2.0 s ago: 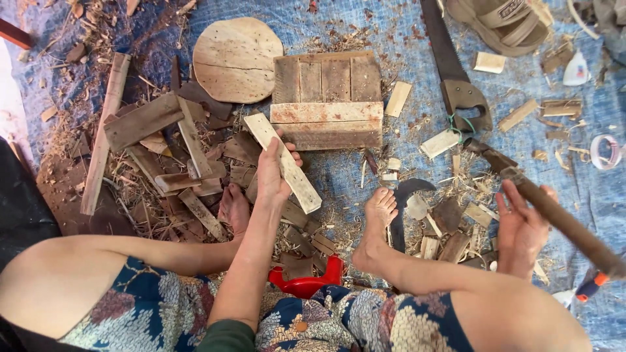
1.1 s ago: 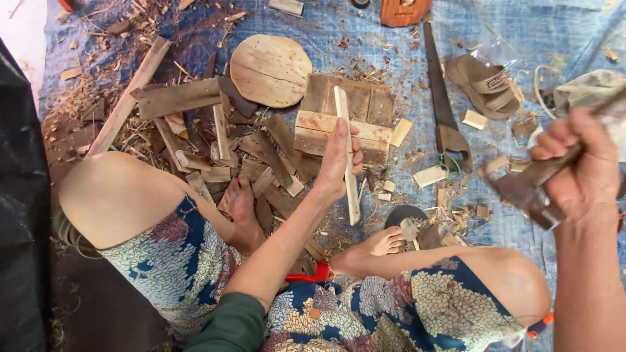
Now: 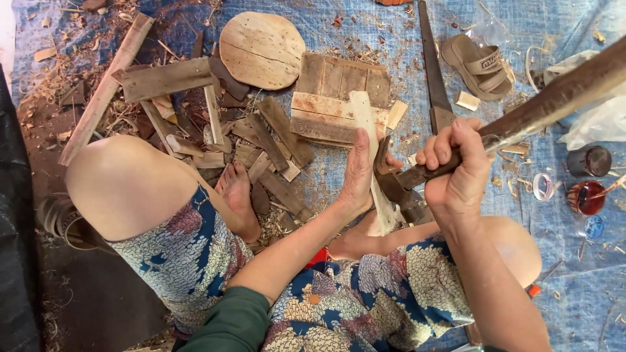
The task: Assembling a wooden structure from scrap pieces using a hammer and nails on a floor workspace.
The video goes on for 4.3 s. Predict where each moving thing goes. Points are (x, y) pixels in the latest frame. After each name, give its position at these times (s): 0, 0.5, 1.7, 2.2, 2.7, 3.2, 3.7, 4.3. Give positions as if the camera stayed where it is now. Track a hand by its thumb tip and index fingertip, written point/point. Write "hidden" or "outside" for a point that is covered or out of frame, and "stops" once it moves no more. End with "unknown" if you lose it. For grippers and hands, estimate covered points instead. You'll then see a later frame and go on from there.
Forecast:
long-handled claw hammer: (499, 132) (498, 173) (468, 191) (472, 184) (480, 144) (508, 150) (525, 162) (526, 158)
narrow pale wooden slat: (373, 161) (366, 184) (365, 216) (358, 183) (385, 134) (434, 133) (458, 128) (450, 122)
small pale wood block: (396, 114) (396, 114) (396, 114) (396, 114) (396, 114) (396, 114) (403, 100) (417, 138)
left hand: (359, 130)/(384, 142) (361, 117)/(369, 129) (361, 156)/(363, 160) (358, 124)/(363, 133) (376, 166)/(376, 152) (364, 166)/(370, 170) (392, 142)/(400, 114) (405, 146)/(408, 143)
right hand: (461, 121)/(466, 143) (438, 166)/(440, 184) (400, 199)/(401, 215) (431, 172)/(429, 188) (448, 129)/(445, 144) (483, 134)/(488, 141) (504, 142)/(507, 150) (502, 136)/(497, 148)

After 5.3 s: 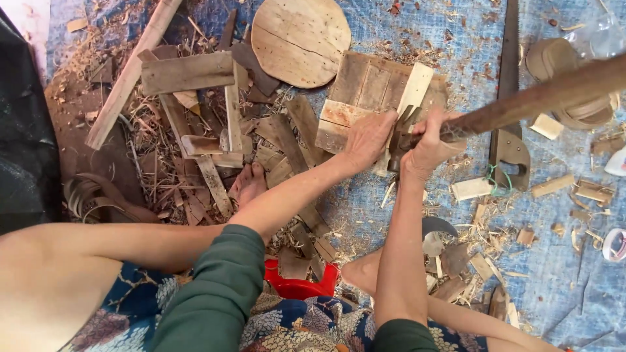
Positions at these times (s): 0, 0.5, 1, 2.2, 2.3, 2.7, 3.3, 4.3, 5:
long-handled claw hammer: (494, 115) (438, 55) (396, 30) (540, 249) (540, 282) outside outside outside (607, 307)
narrow pale wooden slat: (404, 115) (403, 123) (392, 128) (402, 93) (402, 93) (402, 93) (402, 93) (408, 101) (309, 91)
small pale wood block: (420, 148) (393, 131) (393, 131) (393, 131) (393, 131) (393, 131) (393, 131) hidden hidden
left hand: (392, 125)/(394, 123) (411, 76)/(412, 69) (409, 74)/(399, 66) (402, 115)/(408, 120) (403, 136)/(407, 147) (390, 194)/(387, 192) (447, 177)/(447, 180) (386, 139)/(399, 114) (301, 122)/(302, 114)
right hand: (438, 107)/(443, 121) (415, 94)/(426, 94) (453, 22)/(468, 36) (554, 221)/(567, 233) (553, 238)/(563, 249) (532, 298)/(543, 307) outside outside (574, 232)/(582, 243)

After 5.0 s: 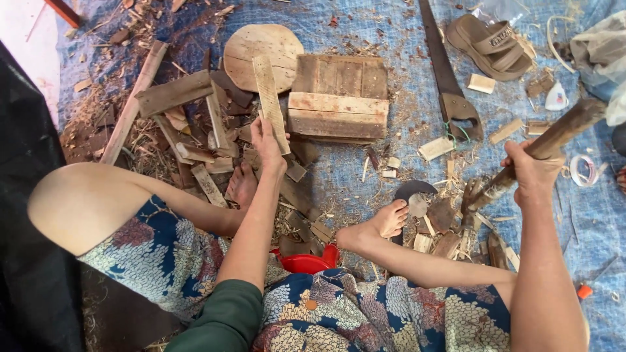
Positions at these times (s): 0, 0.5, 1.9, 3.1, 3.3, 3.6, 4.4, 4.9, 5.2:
long-handled claw hammer: (523, 164) (479, 162) (449, 189) stops
narrow pale wooden slat: (271, 104) (245, 119) (256, 139) (259, 134) stops
wide brown wooden plank: (297, 146) (297, 146) (286, 135) (271, 140) (285, 139) (300, 140) (371, 110) (359, 113) (360, 113)
left hand: (265, 120)/(265, 116) (238, 133)/(236, 129) (251, 156)/(247, 153) (225, 117)/(248, 105) (245, 110)/(262, 101) (272, 113)/(281, 102) (252, 131)/(248, 129) (276, 152)/(261, 141) (274, 153)/(261, 140)
right hand: (509, 143)/(518, 149) (470, 168)/(493, 163) (297, 162)/(312, 145) (300, 167)/(291, 159) (310, 167)/(300, 169) (313, 168)/(296, 173) (386, 140)/(385, 142) (376, 144)/(375, 146) (376, 142)/(377, 143)

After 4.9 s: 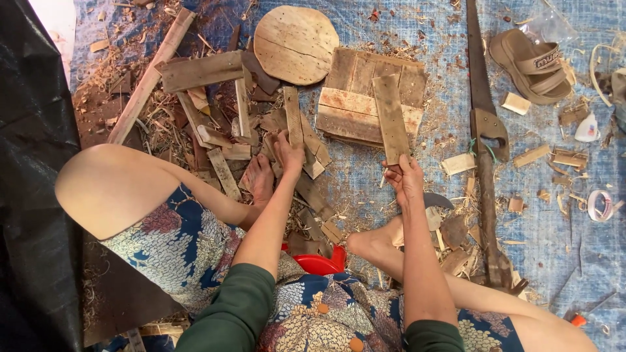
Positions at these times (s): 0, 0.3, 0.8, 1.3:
wide brown wooden plank: (391, 119) (392, 119) (300, 104) (232, 123)
left hand: (301, 146)/(288, 132) (300, 147)/(289, 132) (215, 124)/(183, 119) (207, 140)/(186, 127)
right hand: (405, 154)/(404, 155) (407, 152)/(407, 153) (342, 118)/(339, 115) (269, 113)/(267, 112)

